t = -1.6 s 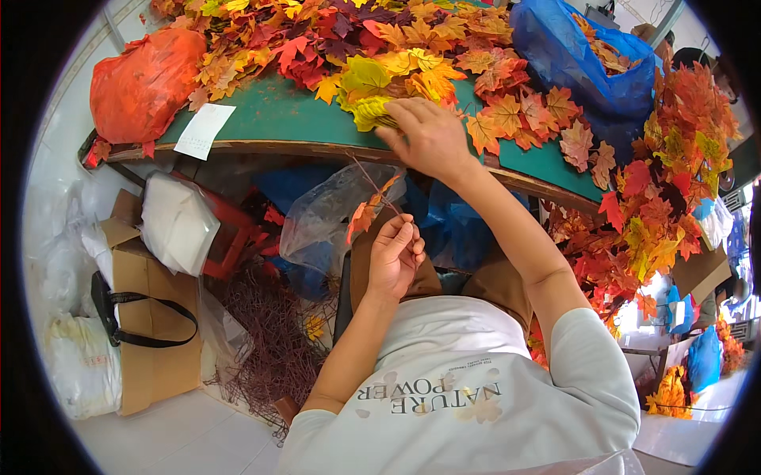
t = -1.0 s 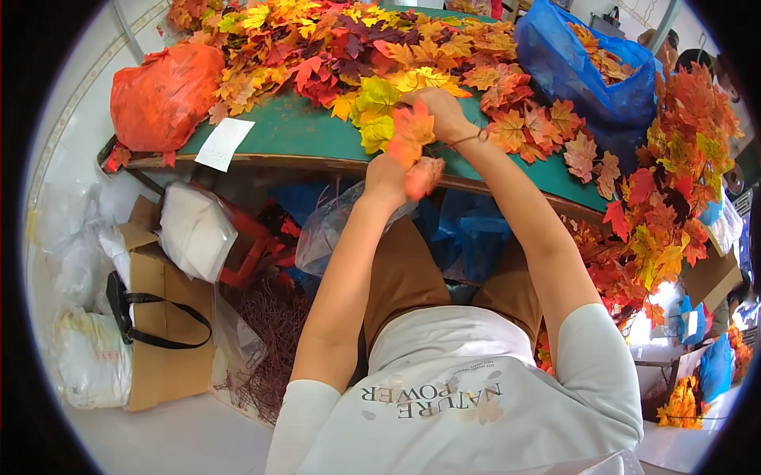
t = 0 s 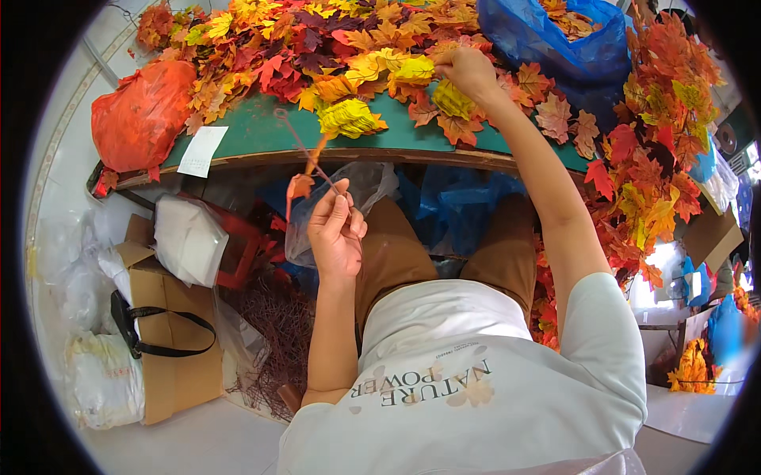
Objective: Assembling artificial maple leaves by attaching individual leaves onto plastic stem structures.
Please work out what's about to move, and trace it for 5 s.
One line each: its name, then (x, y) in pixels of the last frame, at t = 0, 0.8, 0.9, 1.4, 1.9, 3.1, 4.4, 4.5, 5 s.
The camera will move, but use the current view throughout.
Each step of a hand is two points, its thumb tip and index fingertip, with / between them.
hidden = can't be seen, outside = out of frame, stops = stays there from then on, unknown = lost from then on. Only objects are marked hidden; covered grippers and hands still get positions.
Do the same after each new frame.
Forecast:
brown plastic stem with maple leaves: (321, 172) (351, 190) (353, 193) (352, 197) (355, 197) (354, 193) (288, 214) (302, 212) (302, 206)
yellow-green veined leaf pair: (442, 57) (395, 189) (396, 189) (396, 195) (397, 192) (402, 201) (273, 238) (278, 227) (280, 221)
small bunch of yellow-green leaves: (452, 99) (452, 99) (452, 99) (452, 99) (452, 99) (452, 99) (452, 99) (449, 102) (409, 101)
salmon and orange leaf sprig: (445, 120) (445, 120) (445, 120) (445, 120) (445, 120) (445, 120) (445, 120) (446, 117) (408, 123)
left hand: (340, 198)/(343, 182) (391, 213)/(380, 195) (392, 214)/(382, 197) (394, 216)/(385, 201) (396, 214)/(385, 200) (390, 216)/(386, 204) (299, 214)/(293, 206) (310, 213)/(305, 205) (316, 213)/(314, 206)
right hand: (437, 67)/(436, 64) (399, 197)/(396, 192) (403, 196)/(400, 191) (405, 202)/(402, 198) (409, 200)/(403, 195) (398, 213)/(401, 206) (472, 119)/(478, 94) (455, 117)/(461, 90) (425, 113)/(428, 92)

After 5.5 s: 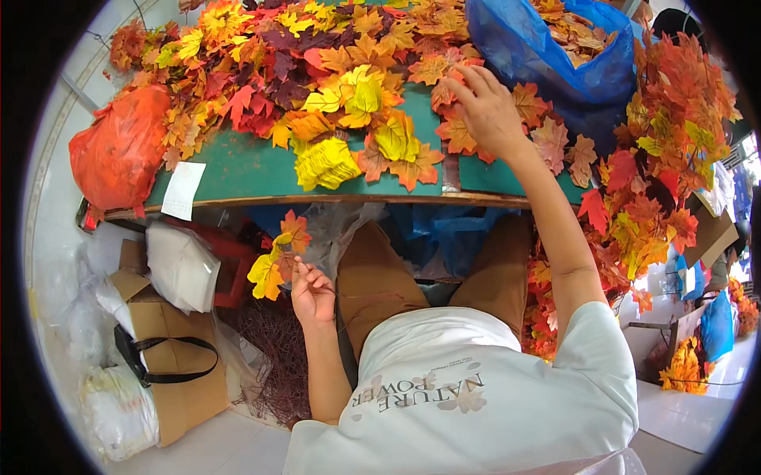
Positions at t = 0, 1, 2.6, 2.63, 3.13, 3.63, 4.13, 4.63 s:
brown plastic stem with maple leaves: (290, 252) (343, 226) (406, 223) (406, 223) (407, 223) (405, 223) (361, 233) (342, 245)
yellow-green veined leaf pair: (269, 270) (324, 199) (407, 198) (407, 198) (409, 200) (408, 206) (314, 249) (314, 229)
orange leaf pair: (466, 128) (383, 163) (454, 221) (454, 221) (456, 223) (452, 225) (383, 214) (355, 208)
left hand: (299, 264)/(297, 254) (362, 235)/(368, 226) (434, 232)/(431, 223) (434, 232)/(431, 223) (435, 232)/(432, 223) (428, 229)/(427, 220) (371, 235)/(366, 230) (367, 269)/(360, 253)
right hand: (461, 101)/(454, 81) (444, 153)/(428, 155) (446, 223)/(448, 215) (446, 223)/(448, 216) (448, 224)/(449, 219) (441, 229)/(443, 224) (408, 268)/(397, 258) (376, 258)/(371, 242)

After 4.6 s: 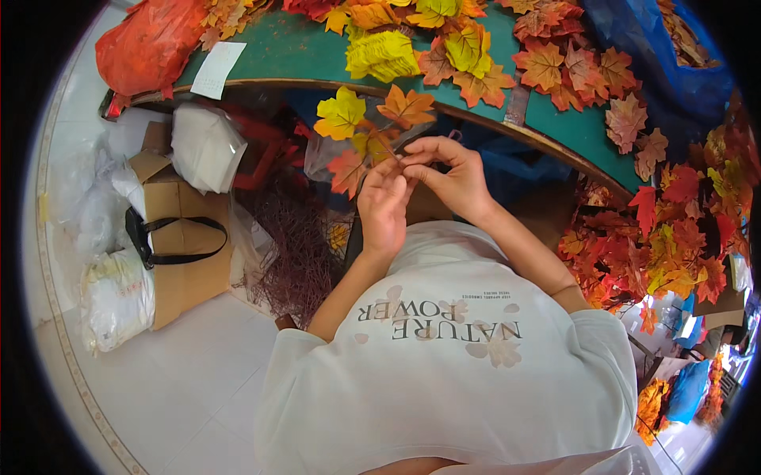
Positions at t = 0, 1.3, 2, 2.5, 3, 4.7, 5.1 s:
brown plastic stem with maple leaves: (378, 145) (394, 143) (380, 153) (361, 156) (403, 150) (379, 157) (379, 153)
yellow-green veined leaf pair: (351, 122) (364, 147) (367, 164) (349, 170) (338, 144) (407, 147) (396, 130)
orange leaf pair: (402, 109) (394, 126) (356, 144) (328, 159) (384, 94) hidden hidden
red-edged orange leaf pair: (580, 68) (580, 68) (621, 84) (495, 120) (453, 143) (353, 140) (347, 150)
left hand: (399, 177)/(395, 158) (433, 169)/(431, 165) (408, 178)/(412, 166) (393, 179)/(395, 165) (423, 177)/(413, 162) (387, 184)/(392, 165) (411, 169)/(412, 148)
right hand: (412, 167)/(411, 150) (559, 125)/(560, 111) (605, 88)/(609, 82) (477, 139)/(484, 128) (437, 167)/(444, 153) outside (547, 21)/(547, 13)

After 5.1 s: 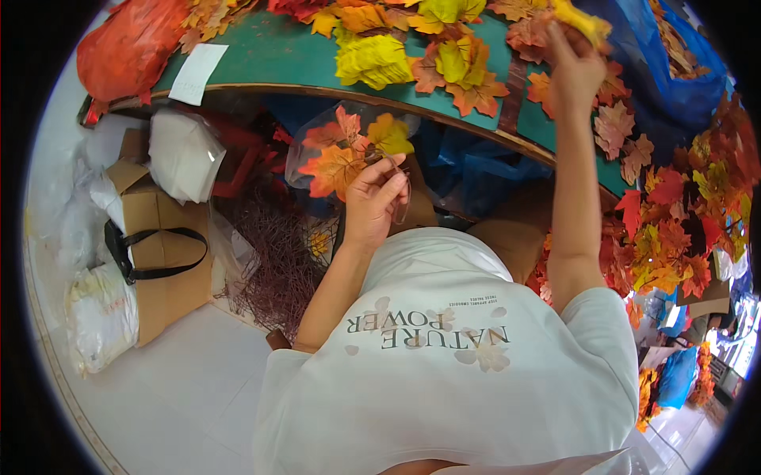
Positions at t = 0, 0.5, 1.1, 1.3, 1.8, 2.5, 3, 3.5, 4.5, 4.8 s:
brown plastic stem with maple leaves: (371, 159) (408, 146) (410, 146) (411, 143) (406, 152) (400, 150) (395, 149) (392, 159) (409, 146) (415, 141)
yellow-green veined leaf pair: (389, 135) (418, 127) (420, 127) (420, 125) hidden hidden hidden hidden hidden hidden
red-edged orange leaf pair: (338, 157) (374, 153) (375, 154) (376, 153) (374, 153) (361, 155) (358, 154) (373, 151) (384, 151) (389, 152)
golden yellow leaf pair: (580, 24) (468, 127) (472, 123) (474, 126) (457, 139) (450, 144) (434, 141) (413, 149) (435, 119) (416, 102)
pinkish-brown leaf pair: hidden hidden hidden hidden hidden hidden hidden hidden (667, 142) (479, 134)
left hand: (404, 176)/(405, 154) (443, 163)/(433, 142) (448, 162)/(439, 141) (447, 161)/(438, 141) (440, 172)/(440, 152) (430, 171)/(427, 154) (418, 174)/(416, 158) (404, 195)/(402, 185) (439, 183)/(438, 164) (453, 176)/(448, 157)
right hand: (550, 30)/(549, 22) (460, 149)/(459, 142) (461, 154)/(460, 146) (461, 155)/(460, 148) (450, 164)/(454, 152) (441, 167)/(444, 159) (427, 171)/(428, 166) (418, 180)/(423, 175) (657, 153)/(656, 152) (480, 167)/(480, 156)

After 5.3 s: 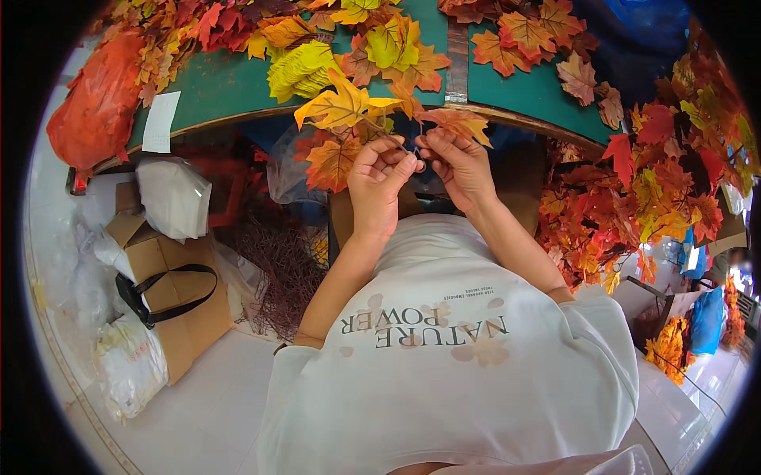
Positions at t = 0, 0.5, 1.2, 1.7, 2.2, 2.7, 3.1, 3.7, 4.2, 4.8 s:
brown plastic stem with maple leaves: (363, 135) (367, 135) (371, 135) (373, 137) (382, 136) (400, 136) (404, 135) (390, 137) (316, 169) (327, 159)
red-edged orange leaf pair: (332, 160) (336, 160) (339, 161) (340, 163) (347, 158) (365, 157) (370, 154) (356, 155) hidden hidden
golden yellow leaf pair: (342, 106) (346, 110) (355, 103) (355, 112) (370, 100) (393, 97) (396, 96) (375, 107) (265, 158) (316, 132)
pinkish-brown leaf pair: (438, 116) (434, 122) (442, 125) (443, 126) (453, 132) (465, 131) (467, 132) (446, 136) (337, 143) hidden
left hand: (412, 159)/(400, 141) (416, 159)/(405, 142) (419, 157)/(408, 142) (421, 158)/(410, 144) (428, 159)/(419, 144) (445, 163)/(436, 148) (447, 162)/(438, 146) (430, 161)/(419, 144) (316, 178)/(309, 169) (347, 178)/(347, 170)
right hand: (434, 136)/(430, 132) (430, 139)/(426, 136) (434, 143)/(428, 140) (435, 141)/(428, 141) (443, 146)/(438, 144) (457, 145)/(448, 147) (459, 149)/(452, 149) (439, 158)/(434, 151) (367, 189)/(358, 180) (361, 175)/(358, 164)

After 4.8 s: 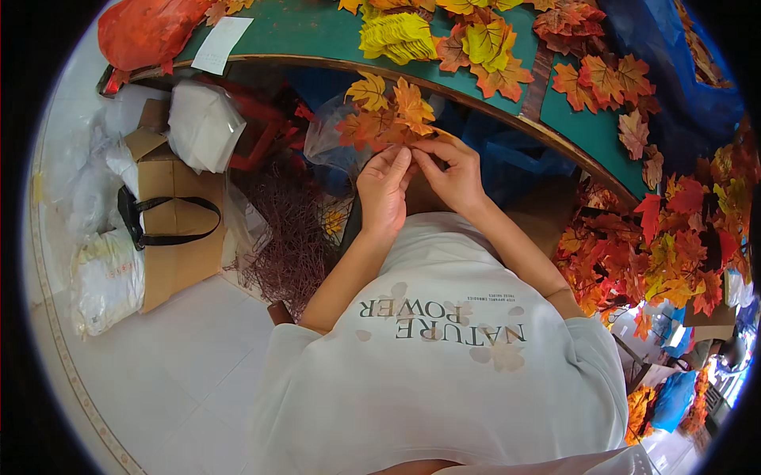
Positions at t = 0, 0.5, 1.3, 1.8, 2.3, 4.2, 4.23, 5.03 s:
brown plastic stem with maple leaves: (390, 128) (396, 129) (428, 129) (410, 127) (416, 116) (422, 132) (424, 131) (434, 130)
golden yellow leaf pair: (388, 100) (403, 109) hidden hidden hidden (452, 127) (454, 126) (466, 133)
pinkish-brown leaf pair: hidden hidden hidden hidden hidden (421, 160) (423, 161) (436, 163)
left hand: (404, 152)/(404, 146) (395, 158)/(401, 158) (427, 186)/(432, 182) (439, 163)/(444, 165) (441, 170)/(446, 162) (416, 168)/(421, 156) (417, 167)/(423, 156) (431, 168)/(437, 154)
right hand: (418, 155)/(419, 144) (412, 182)/(415, 163) (453, 158)/(446, 148) (458, 152)/(449, 140) (554, 256)/(554, 231) (567, 89)/(568, 86) (579, 86)/(580, 85) (613, 54)/(611, 50)

